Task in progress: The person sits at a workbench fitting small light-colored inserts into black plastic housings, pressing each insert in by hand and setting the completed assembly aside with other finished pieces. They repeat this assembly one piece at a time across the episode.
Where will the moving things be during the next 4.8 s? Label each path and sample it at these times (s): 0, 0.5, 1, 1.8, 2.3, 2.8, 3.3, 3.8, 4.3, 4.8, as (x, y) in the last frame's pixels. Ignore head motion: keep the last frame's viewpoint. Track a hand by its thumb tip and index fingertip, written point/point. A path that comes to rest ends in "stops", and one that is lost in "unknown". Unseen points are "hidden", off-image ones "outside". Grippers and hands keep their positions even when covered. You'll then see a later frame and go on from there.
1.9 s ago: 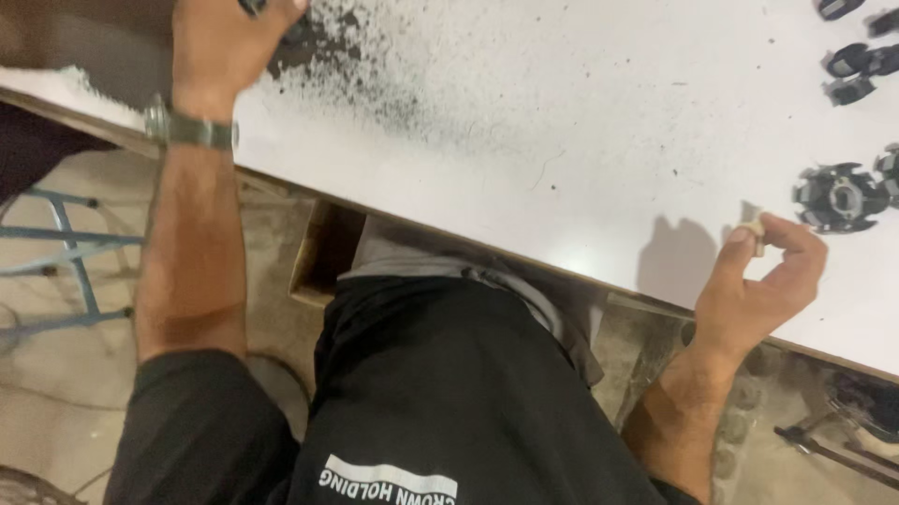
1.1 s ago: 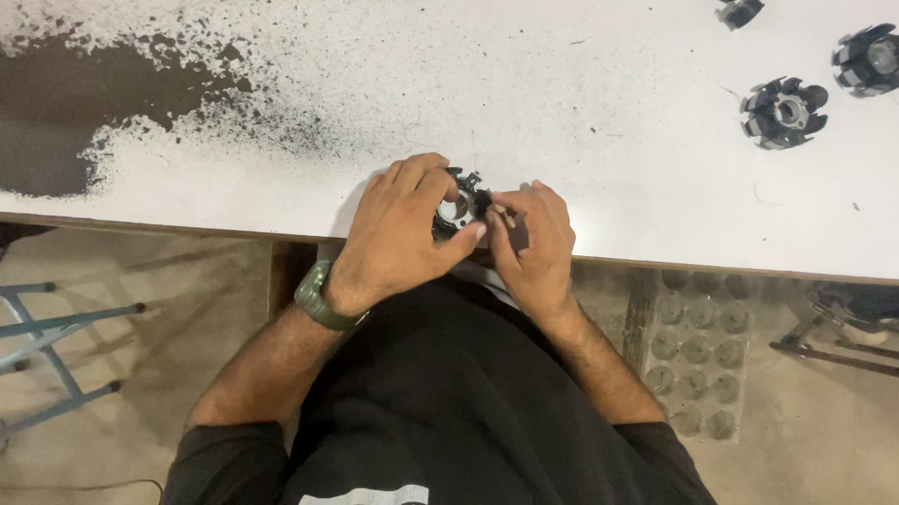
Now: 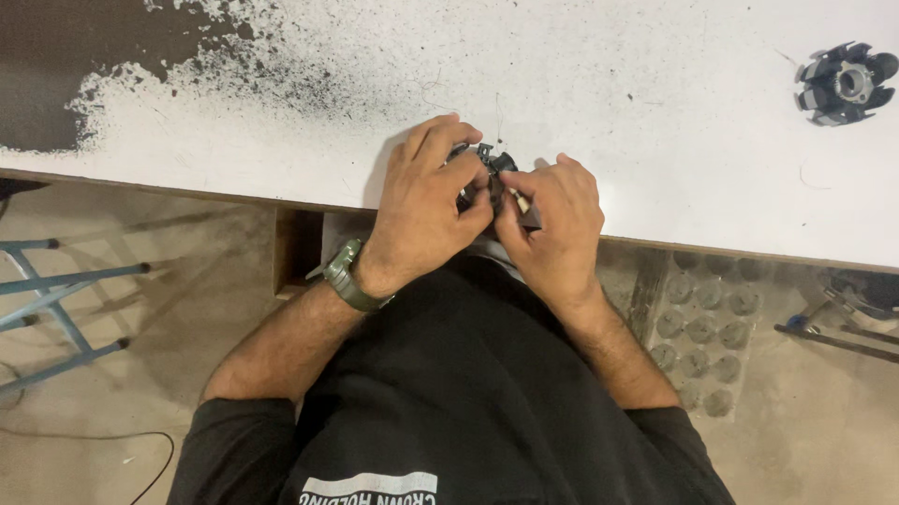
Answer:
black round multi-pole stator core: (486, 182) (492, 180) (478, 186) (488, 195) (490, 189) (493, 188) (552, 171) (777, 98) stops
small blade with cream taped handle: (520, 201) (525, 203) (532, 203) (531, 204) (514, 207) (513, 206) (578, 179) (644, 146) (518, 169) (530, 175)
small black plastic bobbin: hidden hidden hidden hidden hidden hidden hidden outside (490, 196) (502, 185)
left hand: (481, 195)/(475, 186) (478, 182)/(476, 170) (469, 183)/(463, 141) (480, 176)/(483, 159) (461, 189)/(461, 163) (465, 190)/(463, 163) (463, 184)/(464, 161) outside (475, 210)/(495, 174) (488, 208)/(492, 191)
right hand: (508, 196)/(511, 178) (512, 198)/(513, 183) (521, 197)/(525, 183) (518, 198)/(518, 184) (502, 201)/(500, 190) (497, 196)/(499, 184) (566, 172)/(566, 158) (643, 151)/(655, 136) (497, 214)/(506, 178) (502, 209)/(523, 186)

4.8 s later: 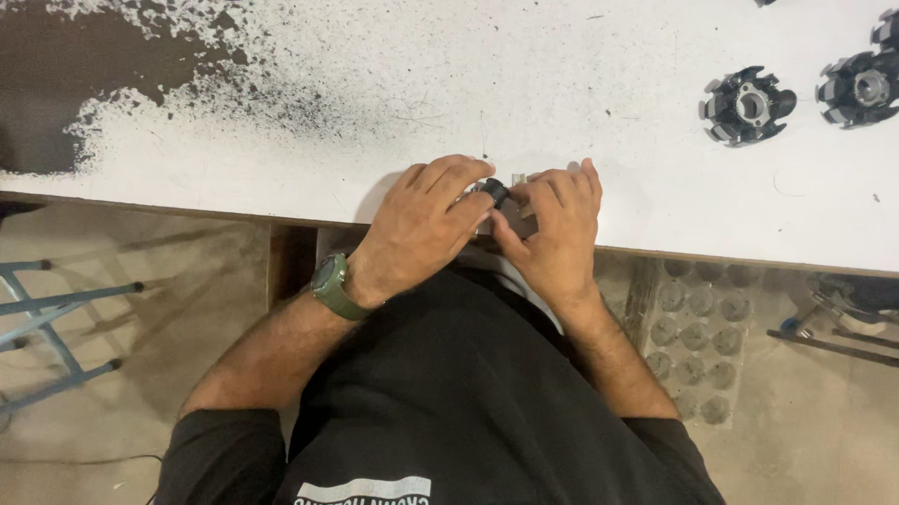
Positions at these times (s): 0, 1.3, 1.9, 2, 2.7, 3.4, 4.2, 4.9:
small blade with cream taped handle: (518, 182) (513, 226) (501, 226) (501, 225) (517, 174) (528, 178) stops
left hand: (479, 215)/(482, 198) (474, 206)/(466, 203) (462, 208)/(462, 194) (459, 208)/(462, 195) (467, 201)/(465, 191) (463, 194)/(471, 162) (481, 200)/(482, 190) (481, 204)/(484, 186)
right hand: (493, 215)/(512, 193) (502, 218)/(503, 209) (492, 214)/(488, 210) (494, 214)/(485, 208) (491, 209)/(506, 184) (497, 216)/(516, 195) stops

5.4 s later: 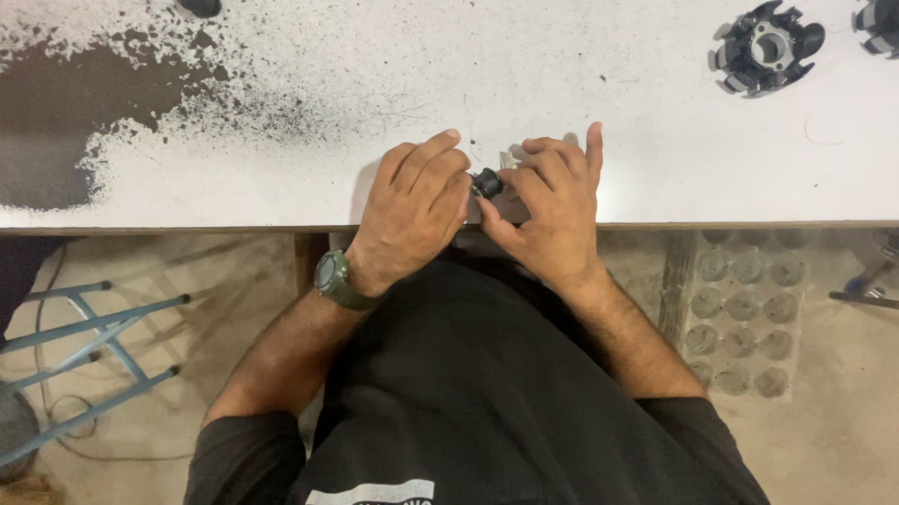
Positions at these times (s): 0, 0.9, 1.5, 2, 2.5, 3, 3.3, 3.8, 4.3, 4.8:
small blade with cream taped handle: (513, 159) (506, 163) (507, 158) (757, 91) (472, 154) (499, 156) (501, 181) (496, 213) stops
small black plastic bobbin: (486, 182) (487, 191) (494, 184) (703, 54) stops
small black plastic bobbin: (199, 6) hidden hidden outside (443, 193) (471, 175) stops
left hand: (467, 185)/(467, 174) (462, 211)/(471, 181) (467, 199)/(462, 182) outside (434, 202)/(455, 184) (456, 202)/(458, 189) (450, 204)/(446, 190) stops
right hand: (485, 202)/(499, 178) (486, 210)/(499, 183) (489, 208)/(499, 181) (706, 98)/(730, 79) (470, 214)/(467, 172) (481, 197)/(494, 172) (495, 199)/(498, 192) (488, 205)/(484, 198) (487, 205)/(485, 200) (482, 201)/(478, 203)

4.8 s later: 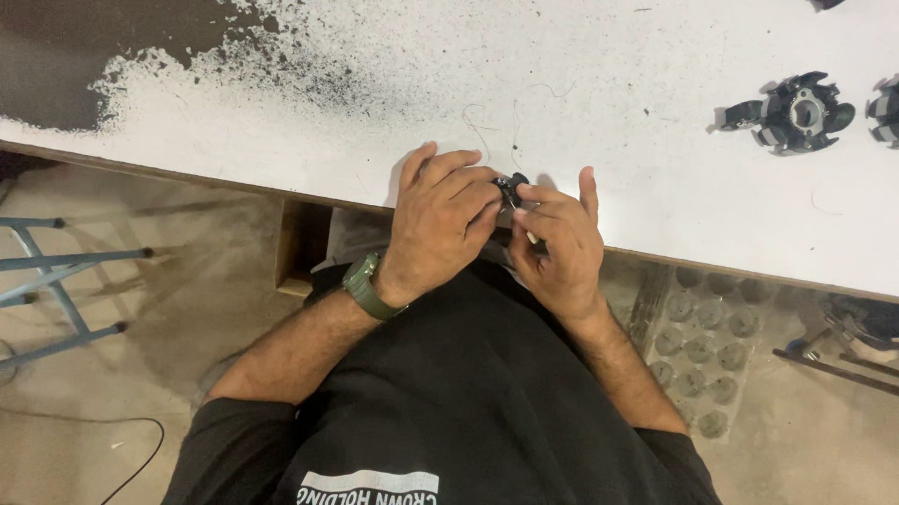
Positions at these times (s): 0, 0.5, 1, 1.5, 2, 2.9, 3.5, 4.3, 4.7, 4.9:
small blade with cream taped handle: (531, 234) (561, 178) (545, 180) (544, 185) (543, 185) (540, 184) (523, 219) (520, 233) (524, 236) (622, 186)
small black plastic bobbin: (511, 189) (515, 193) (524, 202) (513, 203) (519, 203) (515, 204) (511, 193) (508, 193) (511, 195) (609, 156)
left hand: (494, 207)/(494, 197) (477, 194)/(479, 166) (517, 191)/(515, 182) (486, 215)/(484, 208) (500, 207)/(499, 206) (490, 209)/(489, 198) (485, 201)/(483, 187) (484, 201)/(478, 192) (488, 202)/(484, 193) (450, 153)/(444, 143)
right hand: (520, 215)/(522, 217) (541, 212)/(547, 191) (517, 220)/(533, 193) (510, 222)/(532, 200) (509, 222)/(532, 199) (514, 223)/(529, 197) (515, 220)/(525, 202) (508, 224)/(514, 214) (516, 224)/(516, 220) (613, 178)/(620, 165)

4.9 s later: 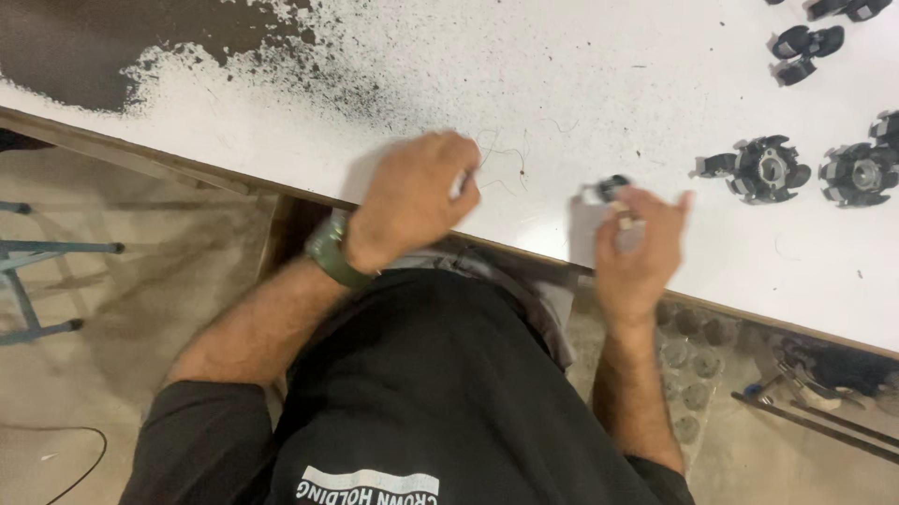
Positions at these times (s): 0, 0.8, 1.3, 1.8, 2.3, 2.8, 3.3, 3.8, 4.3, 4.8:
small blade with cream taped handle: (622, 215) (560, 192) (538, 183) (546, 195) (540, 239) (535, 240) (536, 243) (529, 241) (554, 188) (555, 198)
small black plastic bobbin: (610, 188) (719, 96) stops
small black plastic bobbin: hidden hidden (513, 195) (525, 206) (520, 203) (521, 203) (521, 204) (519, 199) (525, 201) (532, 211)
left hand: (471, 170)/(467, 160) (486, 172)/(450, 158) (513, 205)/(522, 172) (498, 218)/(511, 202) (503, 222)/(508, 207) (503, 224)/(505, 217) (503, 217)/(503, 210) (499, 214)/(501, 202) (501, 212)/(539, 165) (508, 215)/(515, 206)
right hand: (613, 208)/(623, 195) (554, 201)/(554, 192) (513, 221)/(532, 201) (517, 227)/(537, 210) (530, 234)/(532, 218) (524, 233)/(529, 225) (525, 234)/(531, 227) (525, 227)/(523, 222) (523, 226)/(542, 197) (523, 231)/(542, 210)

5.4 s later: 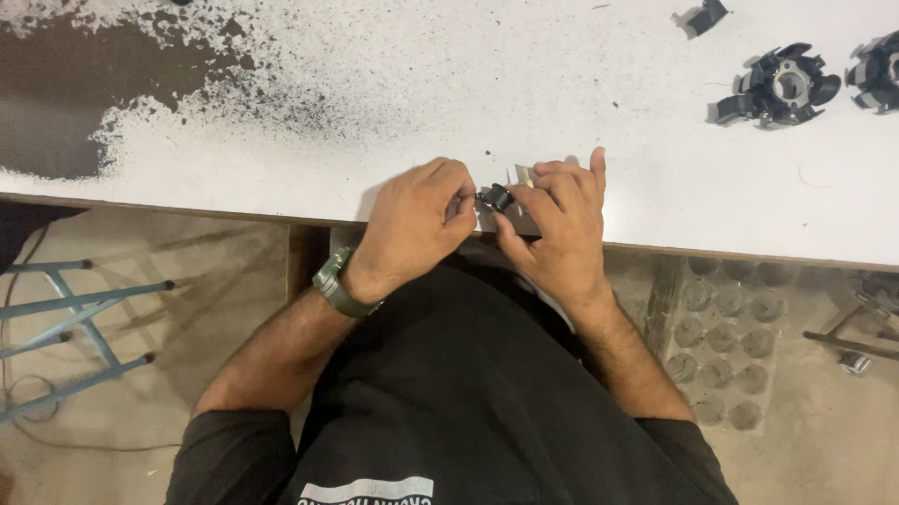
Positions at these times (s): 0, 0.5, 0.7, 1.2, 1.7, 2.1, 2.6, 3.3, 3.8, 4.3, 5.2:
small blade with cream taped handle: (524, 177) (520, 233) (516, 231) (552, 202) (531, 150) (533, 153) (535, 164) (542, 178) (518, 211) (515, 214) (519, 219)
small black plastic bobbin: (494, 198) (501, 200) (498, 196) (525, 172) hidden hidden hidden hidden hidden hidden hidden
small black plastic bobbin: hidden hidden hidden hidden hidden (440, 137) (502, 181) stops
left hand: (472, 203)/(464, 195) (486, 212)/(472, 208) (483, 212)/(467, 205) (504, 214)/(497, 208) unknown
right hand: (500, 218)/(510, 189) (506, 223)/(512, 212) (506, 218)/(507, 211) (545, 176)/(544, 165) (547, 155)/(553, 147) (519, 196)/(518, 162) (505, 205)/(523, 178) (518, 204)/(521, 191) (513, 213)/(516, 196) (512, 212)/(511, 204) (511, 208)/(505, 201)

